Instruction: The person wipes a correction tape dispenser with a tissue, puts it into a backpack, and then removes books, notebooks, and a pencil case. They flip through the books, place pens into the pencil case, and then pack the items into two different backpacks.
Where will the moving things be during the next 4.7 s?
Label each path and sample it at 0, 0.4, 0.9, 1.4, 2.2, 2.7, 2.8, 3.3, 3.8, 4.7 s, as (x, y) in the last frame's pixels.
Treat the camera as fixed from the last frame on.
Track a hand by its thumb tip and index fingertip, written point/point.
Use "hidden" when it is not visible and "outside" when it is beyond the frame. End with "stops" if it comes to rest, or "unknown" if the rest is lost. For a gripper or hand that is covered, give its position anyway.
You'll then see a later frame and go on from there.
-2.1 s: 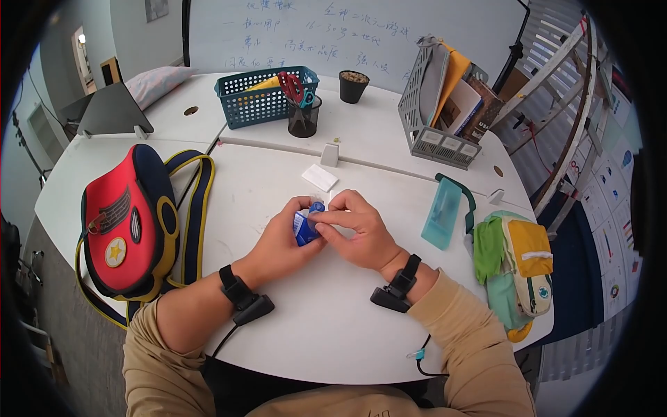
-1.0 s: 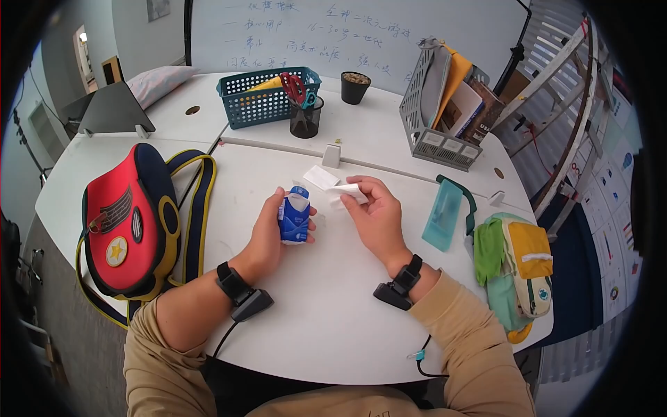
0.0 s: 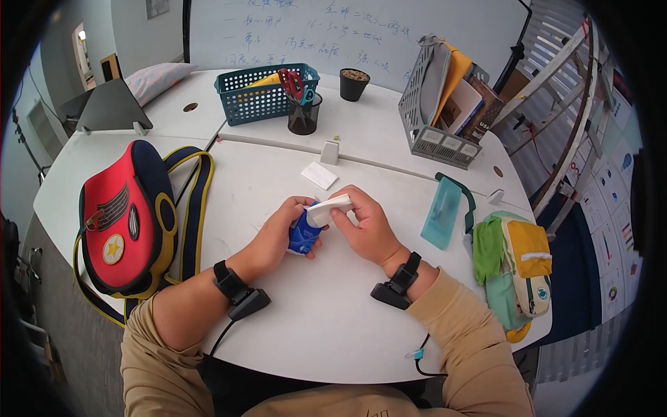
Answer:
folded white tissue: (328, 208) (329, 209) (328, 211) (329, 212) (331, 213) (330, 215) (330, 215) (328, 214) (328, 215) (332, 222)
left hand: (298, 204)/(318, 207) (302, 208)/(320, 209) (301, 204)/(323, 211) (301, 205)/(322, 210) (302, 202)/(327, 211) (306, 206)/(330, 216) stops
right hand: (333, 211)/(330, 204) (337, 210)/(334, 203) (335, 212)/(328, 203) (333, 213)/(331, 208) (336, 216)/(333, 210) (334, 216)/(331, 210) (334, 218)/(330, 211) (332, 216)/(329, 207) (331, 217)/(329, 209) (342, 224)/(336, 217)

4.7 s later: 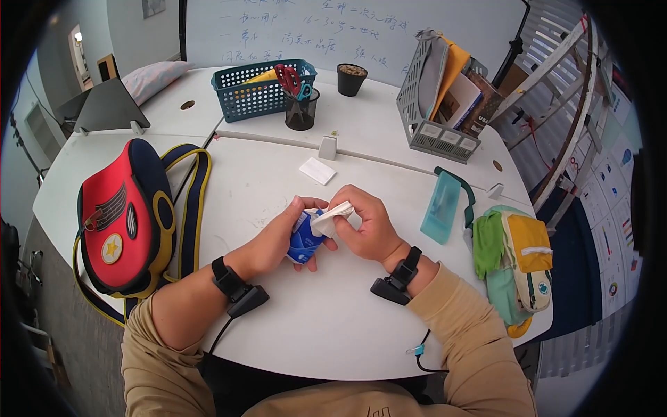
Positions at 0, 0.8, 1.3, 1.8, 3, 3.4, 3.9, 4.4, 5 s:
folded white tissue: (330, 217) (329, 214) (323, 205) (309, 192) (306, 193) (306, 195) (304, 193) (307, 194) (309, 197)
left hand: (297, 192)/(328, 210) (298, 193)/(329, 212) (320, 214)/(327, 209) (306, 204)/(318, 197) (305, 205)/(317, 205) (307, 208)/(318, 207) (305, 207)/(315, 215) stops
right hand: (341, 219)/(334, 212) (333, 217)/(332, 206) (324, 214)/(337, 183) (321, 226)/(317, 215) (321, 232)/(315, 224) (322, 233)/(316, 228) (318, 236)/(316, 229) (320, 234)/(317, 225) (328, 234)/(324, 225)

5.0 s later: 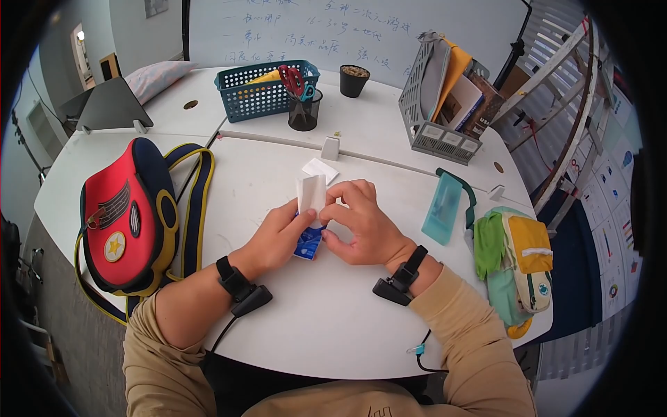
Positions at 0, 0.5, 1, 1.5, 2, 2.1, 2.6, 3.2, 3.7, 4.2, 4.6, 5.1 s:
folded white tissue: (312, 197) (315, 199) (325, 207) (324, 207) (326, 207) (326, 208) (328, 211) (331, 212) (337, 214) (337, 212) (337, 212) (333, 209)
left hand: (310, 210)/(320, 213) (314, 210)/(326, 214) (303, 194)/(331, 214) (292, 186)/(328, 208) (291, 185)/(325, 206) (290, 185)/(323, 203) (290, 184)/(319, 202) (296, 188)/(323, 206) (301, 194)/(324, 214) (300, 191)/(327, 210) (298, 191)/(326, 209) (294, 188)/(324, 210)
right hand: (331, 234)/(327, 224) (334, 222)/(334, 194) (335, 207)/(335, 189) (334, 209)/(337, 195) (327, 213)/(331, 197) (326, 214)/(328, 197) (322, 222)/(324, 204) (327, 212)/(334, 209) (319, 222)/(332, 207) (321, 219)/(334, 203) (323, 219)/(334, 204) (333, 204)/(336, 195)

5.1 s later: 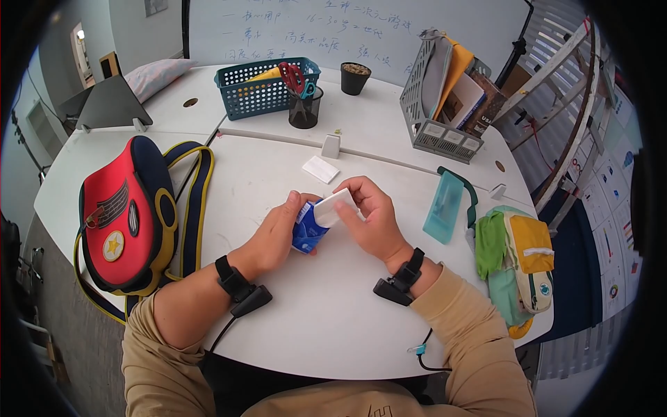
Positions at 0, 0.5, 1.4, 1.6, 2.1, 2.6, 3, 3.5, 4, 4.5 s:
blue pocket tissue pack: (307, 229) (307, 228) (307, 229) (309, 230) (308, 234) (310, 232) (307, 224) (310, 224) (289, 205) (288, 205)
folded white tissue: (333, 207) (326, 207) (318, 208) hidden hidden hidden hidden hidden hidden hidden
folded white tissue: (321, 169) (321, 169) (321, 169) (321, 169) (321, 169) (321, 169) (321, 169) (321, 169) (321, 169) (339, 199)
left hand: (294, 186)/(325, 209) (290, 184)/(323, 206) (289, 184)/(324, 203) (293, 185)/(326, 205) (296, 192)/(329, 208) (300, 193)/(331, 209) (291, 185)/(324, 199) (292, 184)/(328, 200) (264, 173)/(293, 182) (265, 172)/(297, 182)
right hand: (334, 203)/(337, 194) (332, 205)/(334, 197) (324, 222)/(325, 212) (321, 221)/(324, 211) (319, 228)/(318, 219) (324, 219)/(339, 209) (324, 219)/(325, 210) (332, 209)/(331, 203) (332, 204)/(333, 184) (339, 205)/(343, 186)

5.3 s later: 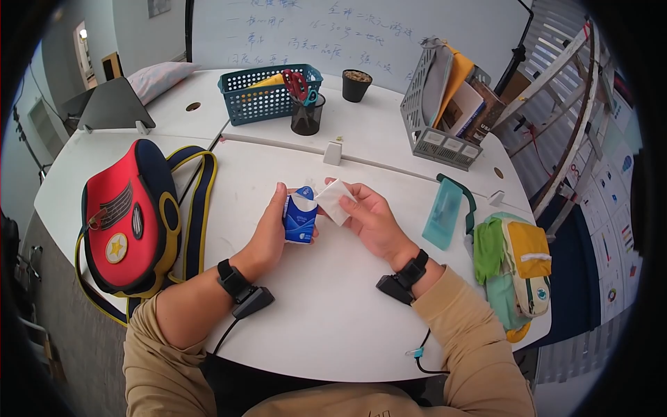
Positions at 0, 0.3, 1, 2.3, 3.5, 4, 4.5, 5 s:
blue pocket tissue pack: (300, 218) (299, 217) (307, 237) (304, 235) (302, 226) (308, 226) (309, 227) (312, 233)
folded white tissue: (335, 201) (333, 205) (330, 217) (336, 224) (333, 207) (334, 207) (342, 212) (339, 214)
left hand: (279, 181)/(312, 196) (283, 181)/(310, 195) (293, 186)/(326, 209) (299, 191)/(318, 201) (290, 183)/(313, 201) (305, 195)/(325, 206) (305, 195)/(326, 213) (307, 198)/(329, 217)
right hand: (343, 194)/(336, 195) (335, 209)/(336, 191) (330, 221)/(335, 201) (326, 223)/(329, 217) (331, 217)/(341, 190) (332, 215)/(340, 199) (330, 218)/(341, 199) (325, 226)/(337, 203)

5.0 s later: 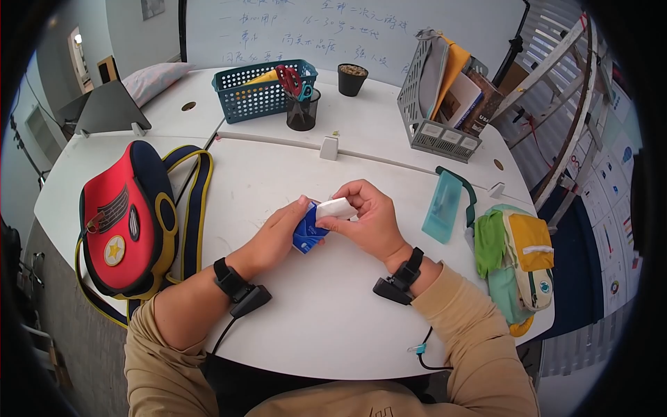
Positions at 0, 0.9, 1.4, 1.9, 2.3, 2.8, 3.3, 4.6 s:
left hand: (303, 194)/(326, 213) (297, 191)/(322, 201) stops
right hand: (321, 222)/(333, 199) (334, 202)/(337, 195) (335, 201)/(337, 196) (329, 212)/(332, 208) (329, 209)/(332, 205) (327, 214)/(330, 208) stops

